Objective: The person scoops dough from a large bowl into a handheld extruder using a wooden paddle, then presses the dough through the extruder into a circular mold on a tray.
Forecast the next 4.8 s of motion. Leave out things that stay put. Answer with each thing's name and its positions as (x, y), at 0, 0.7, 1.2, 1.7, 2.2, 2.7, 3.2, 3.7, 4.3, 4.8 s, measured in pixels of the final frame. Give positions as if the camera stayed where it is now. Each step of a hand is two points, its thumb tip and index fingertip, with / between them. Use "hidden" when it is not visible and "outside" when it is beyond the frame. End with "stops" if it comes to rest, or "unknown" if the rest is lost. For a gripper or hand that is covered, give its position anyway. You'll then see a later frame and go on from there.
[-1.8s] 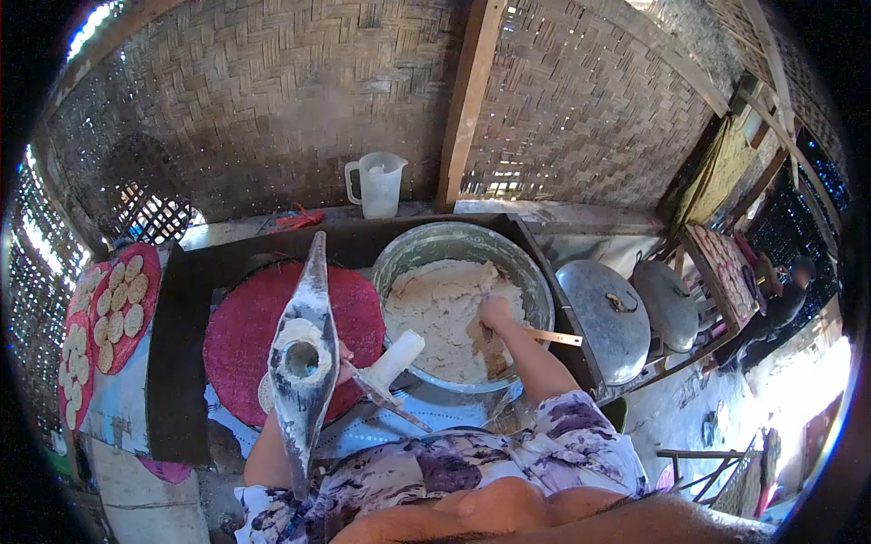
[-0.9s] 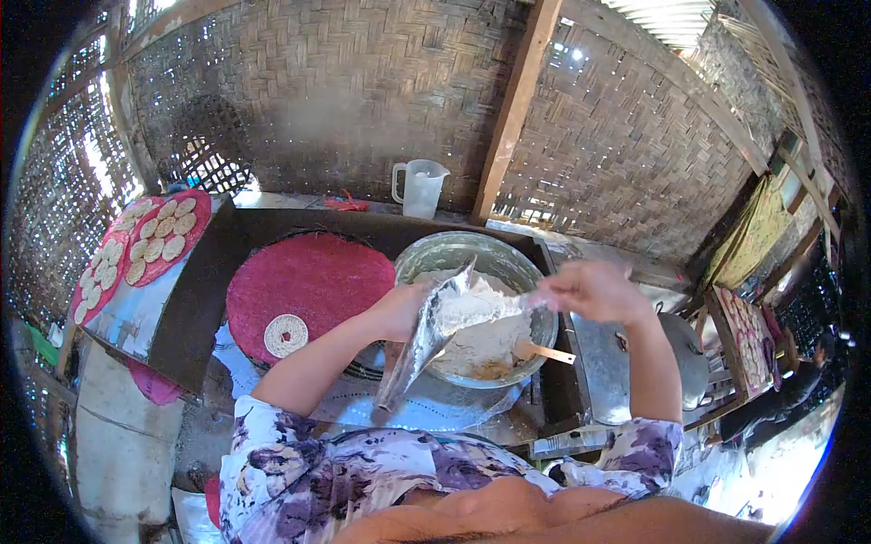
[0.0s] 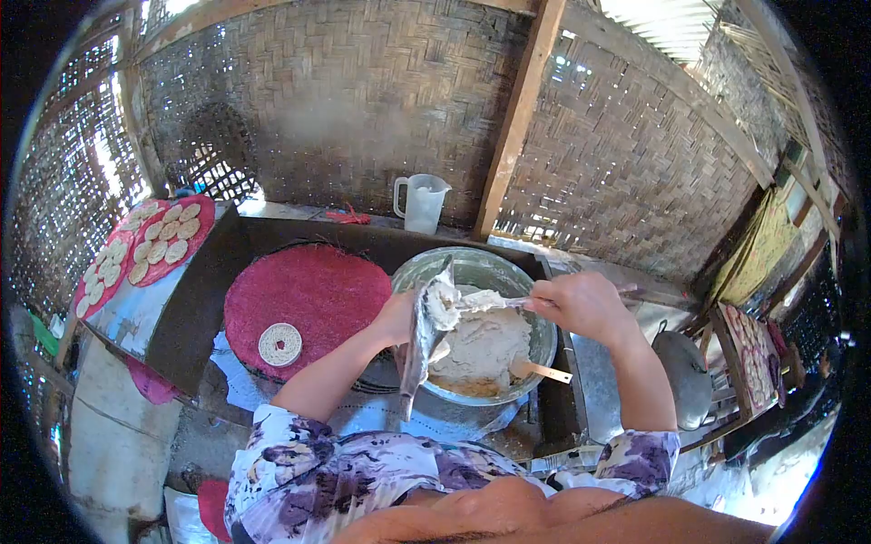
extruder barrel with two handles: (434, 307) (411, 294) (443, 307) (420, 285) (423, 300) (424, 312) (445, 271) (435, 251) (439, 264) (441, 269)
wooden plunger with white piston: (425, 354) (406, 358) (407, 361) (420, 354) (416, 358) (401, 375) (454, 333) (447, 331) stops
long wooden dough paddle: (524, 302) (521, 276) (502, 295) (512, 282) (522, 301) (511, 316) (489, 308) (484, 321) (514, 296) (518, 291)
left hand: (442, 320)/(445, 298) (425, 298)/(434, 295) (443, 316)/(440, 296) (429, 270)/(445, 263) (425, 309)/(430, 294) (436, 315)/(440, 301) (433, 260)/(454, 257) (424, 256)/(434, 258) (429, 251)/(446, 255) (448, 251)/(463, 247)
right hand: (534, 307)/(550, 299) (543, 289)/(544, 277) (490, 311)/(488, 297) (527, 291)/(535, 278) (537, 309)/(544, 299) (490, 318)/(481, 315) (492, 319)/(500, 313) (491, 335)/(503, 329) (518, 308)/(527, 305) (521, 304)/(528, 302)

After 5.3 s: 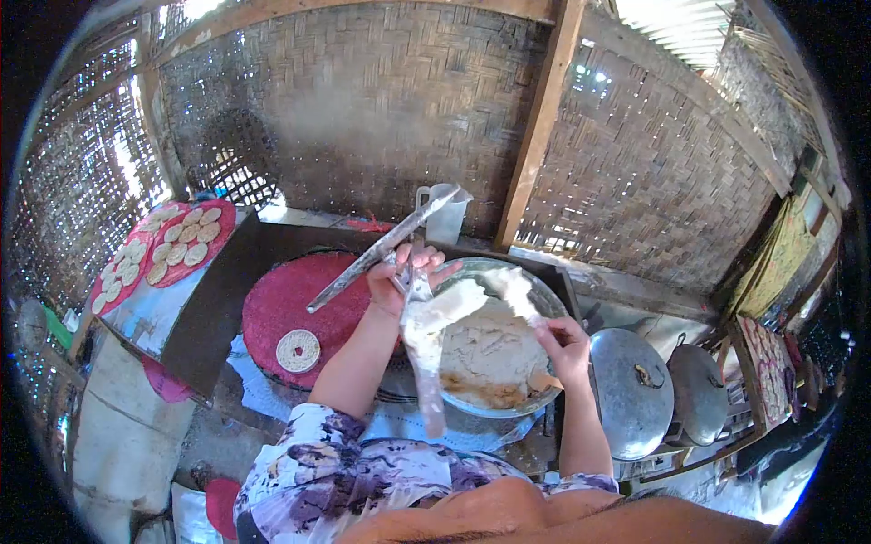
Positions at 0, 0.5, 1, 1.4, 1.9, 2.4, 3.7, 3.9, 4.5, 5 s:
extruder barrel with two handles: (384, 249) (371, 248) (417, 273) (476, 315) (261, 276) (317, 330) (267, 301) (258, 293) (273, 317) (268, 319)
wooden plunger with white piston: (426, 322) (409, 315) (475, 268) (481, 258) (377, 302) (422, 378) (234, 288) (293, 297) (294, 304) (287, 310)
long wooden dough paddle: (533, 318) (486, 342) (506, 336) (506, 340) (534, 382) (548, 393) stops
left hand: (393, 270)/(400, 265) (376, 266)/(383, 265) (412, 236)/(423, 234) (468, 304)/(463, 291) (301, 296)/(296, 279) (341, 310)/(340, 258) (270, 316)/(276, 291) (243, 319)/(275, 262) (253, 239)/(261, 245) (255, 247)/(256, 260)
right hand: (538, 332)/(543, 325) (495, 354)/(503, 347) (514, 352)/(517, 353) (511, 354)/(513, 353) (502, 381)/(512, 374) (484, 366)/(386, 377) (217, 330)/(254, 262) (265, 351)/(293, 337) (314, 337)/(324, 360) (300, 345)/(319, 363)

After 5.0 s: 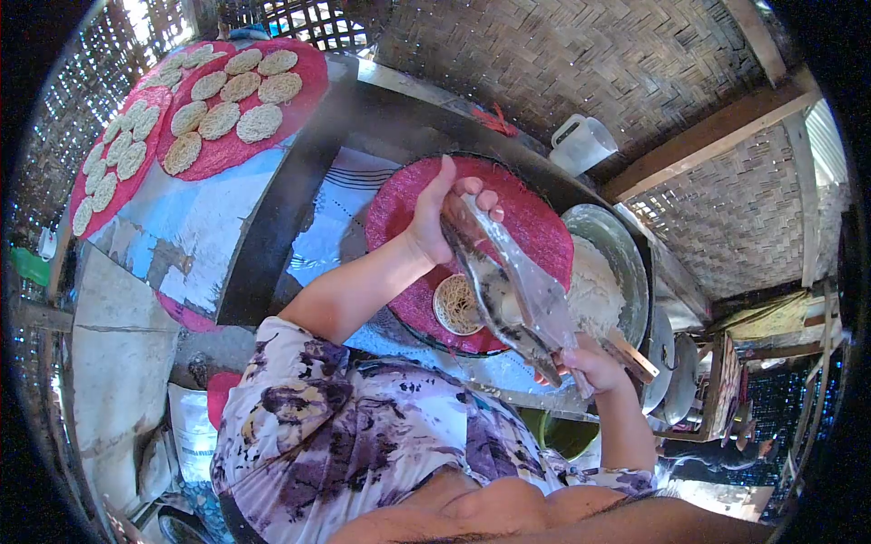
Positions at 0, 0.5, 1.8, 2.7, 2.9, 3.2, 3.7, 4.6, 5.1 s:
extruder barrel with two handles: (490, 295) (488, 301) (302, 239) (417, 210) (440, 247) (455, 248) (425, 235) (425, 239) (427, 198)
wooden plunger with white piston: (536, 296) (535, 307) (257, 257) (474, 217) (508, 239) (507, 229) (460, 219) (459, 240) (464, 195)
white ring mold: (460, 305) (460, 305) (457, 277) (417, 262) stops
left hand: (444, 157)/(464, 190) (439, 156)/(469, 181) (297, 211)/(309, 182) (422, 228)/(422, 173) (374, 105)/(450, 85) (376, 94)/(442, 93) (325, 100)/(381, 89) (348, 115)/(394, 117) (459, 214)/(464, 171)
right hand: (567, 356)/(536, 350) (562, 365)/(533, 356) (488, 260)/(494, 265) (514, 269)/(442, 284) (554, 279)/(476, 288) (546, 250)/(496, 285) (500, 239)/(475, 272) (495, 269)/(495, 288) (504, 248)/(491, 224)

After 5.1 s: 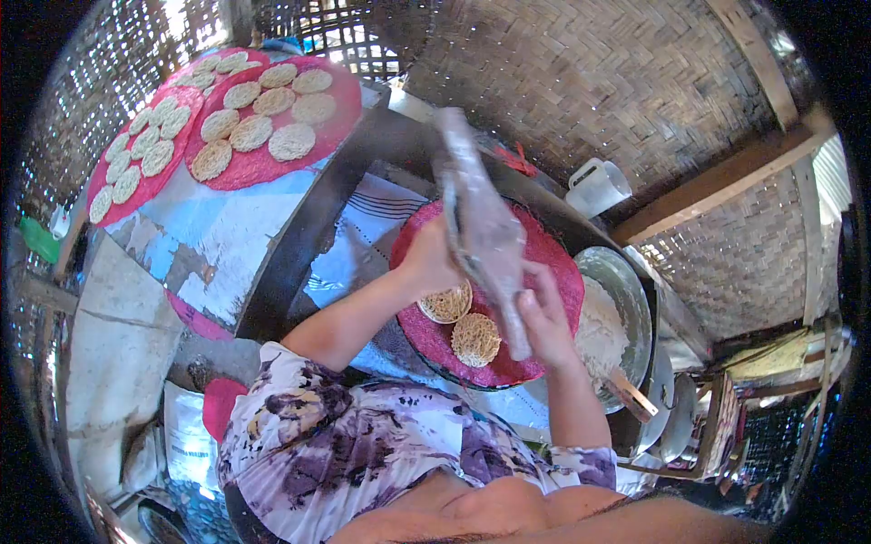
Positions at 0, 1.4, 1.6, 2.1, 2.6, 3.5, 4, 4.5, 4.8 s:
extruder barrel with two handles: (456, 238) (354, 274) (356, 271) (372, 280) (385, 289) (523, 320) (514, 348) (483, 334) (484, 318)
wooden plunger with white piston: (491, 238) (320, 260) (321, 254) (335, 267) (349, 271) (548, 327) (539, 346) (509, 337) (512, 331)
white ring mold: (444, 296) (503, 297) (530, 329) (475, 340) stops
left hand: (485, 255)/(491, 214) (358, 246)/(366, 220) (366, 250)/(376, 221) (383, 259)/(398, 229) (383, 269)/(401, 238) (507, 327)/(522, 294) (485, 192)/(537, 214) (462, 181)/(503, 211) (475, 177)/(515, 213)
right hand: (525, 291)/(514, 266) (532, 297)/(537, 298) (556, 331)/(558, 332) (577, 332)/(583, 334) (545, 355)/(541, 349) (560, 381)/(502, 377) (564, 369)/(534, 399) (530, 365)/(510, 387) (529, 365)/(519, 376)

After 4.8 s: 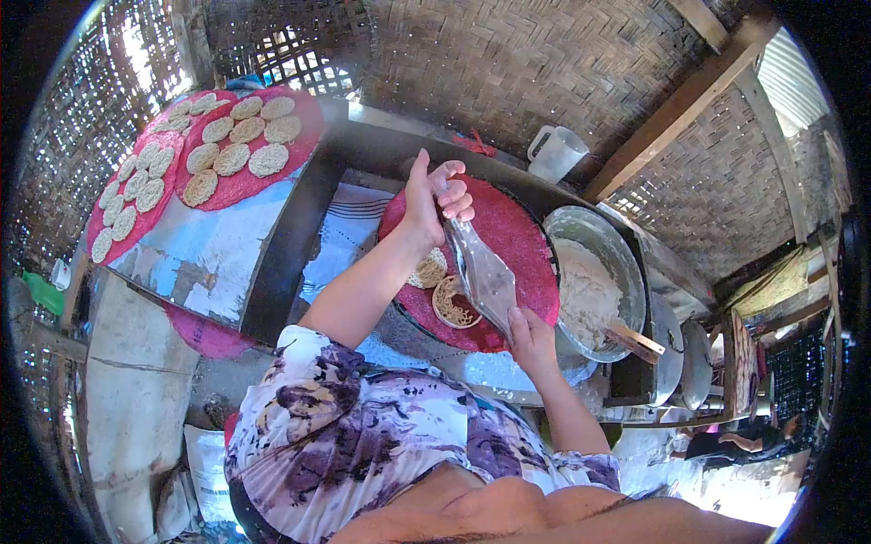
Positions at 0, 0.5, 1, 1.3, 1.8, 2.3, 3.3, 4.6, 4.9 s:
extruder barrel with two handles: (459, 272) (480, 279) (534, 285) (646, 311) (635, 304) (644, 304) (593, 307) (583, 256) (606, 282)
wooden plunger with white piston: (487, 279) (508, 284) (557, 284) (724, 282) (723, 341) (667, 297) (624, 324) (565, 314) (578, 330)
long wooden dough paddle: (631, 345) (631, 345) (631, 345) (631, 345) (631, 345) (629, 352) (624, 346) (720, 300) (694, 306)
left hand: (425, 151)/(463, 171) (474, 258)/(463, 275) (550, 297)/(542, 277) (636, 319)/(638, 309) (644, 318)/(645, 307) (649, 302)/(651, 278) (606, 322)/(611, 300) (591, 271)/(587, 255) (612, 297)/(603, 268)
right hand: (513, 311)/(509, 327) (530, 323)/(516, 337) (570, 328)/(555, 332) (687, 322)/(714, 302) (755, 351)/(766, 353) (612, 337)/(614, 335) (614, 338)/(615, 336) (720, 303)/(726, 302) (689, 310)/(692, 305)

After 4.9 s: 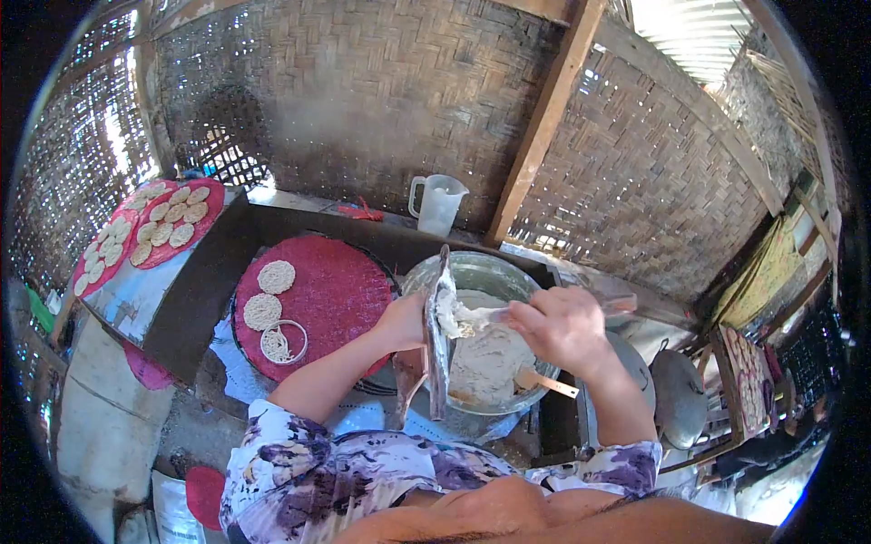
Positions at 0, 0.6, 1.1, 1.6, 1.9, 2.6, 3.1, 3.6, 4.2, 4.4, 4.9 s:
extruder barrel with two handles: (440, 316) (409, 298) (436, 315) (420, 304) (416, 301) (431, 285) (451, 285) (437, 277) (369, 260) (338, 276) (317, 346)
wooden plunger with white piston: (408, 371) (408, 367) (403, 374) (393, 368) (403, 365) (418, 355) (450, 355) (436, 347) (413, 339) (423, 352) (405, 334)
long wooden dough paddle: (517, 316) (506, 305) (514, 320) (510, 316) (526, 308) (530, 287) (505, 316) (493, 338) (529, 343) hidden hidden
left hand: (446, 331)/(439, 302) (427, 288)/(438, 278) (437, 326)/(431, 305) (426, 316)/(417, 301) (427, 311)/(425, 300) (436, 299)/(435, 282) (454, 280)/(462, 272) (445, 291)/(450, 282) (398, 287)/(397, 265) (382, 300)/(383, 276) (337, 374)/(346, 331)
right hand: (525, 325)/(526, 316) (519, 315)/(534, 311) (515, 326)/(534, 318) (520, 320)/(532, 311) (541, 314)/(555, 306) (546, 307)/(555, 301) (509, 325)/(523, 321) (498, 346)/(510, 339) (535, 351)/(544, 351) (498, 352)/(444, 342) (402, 347)/(401, 289)

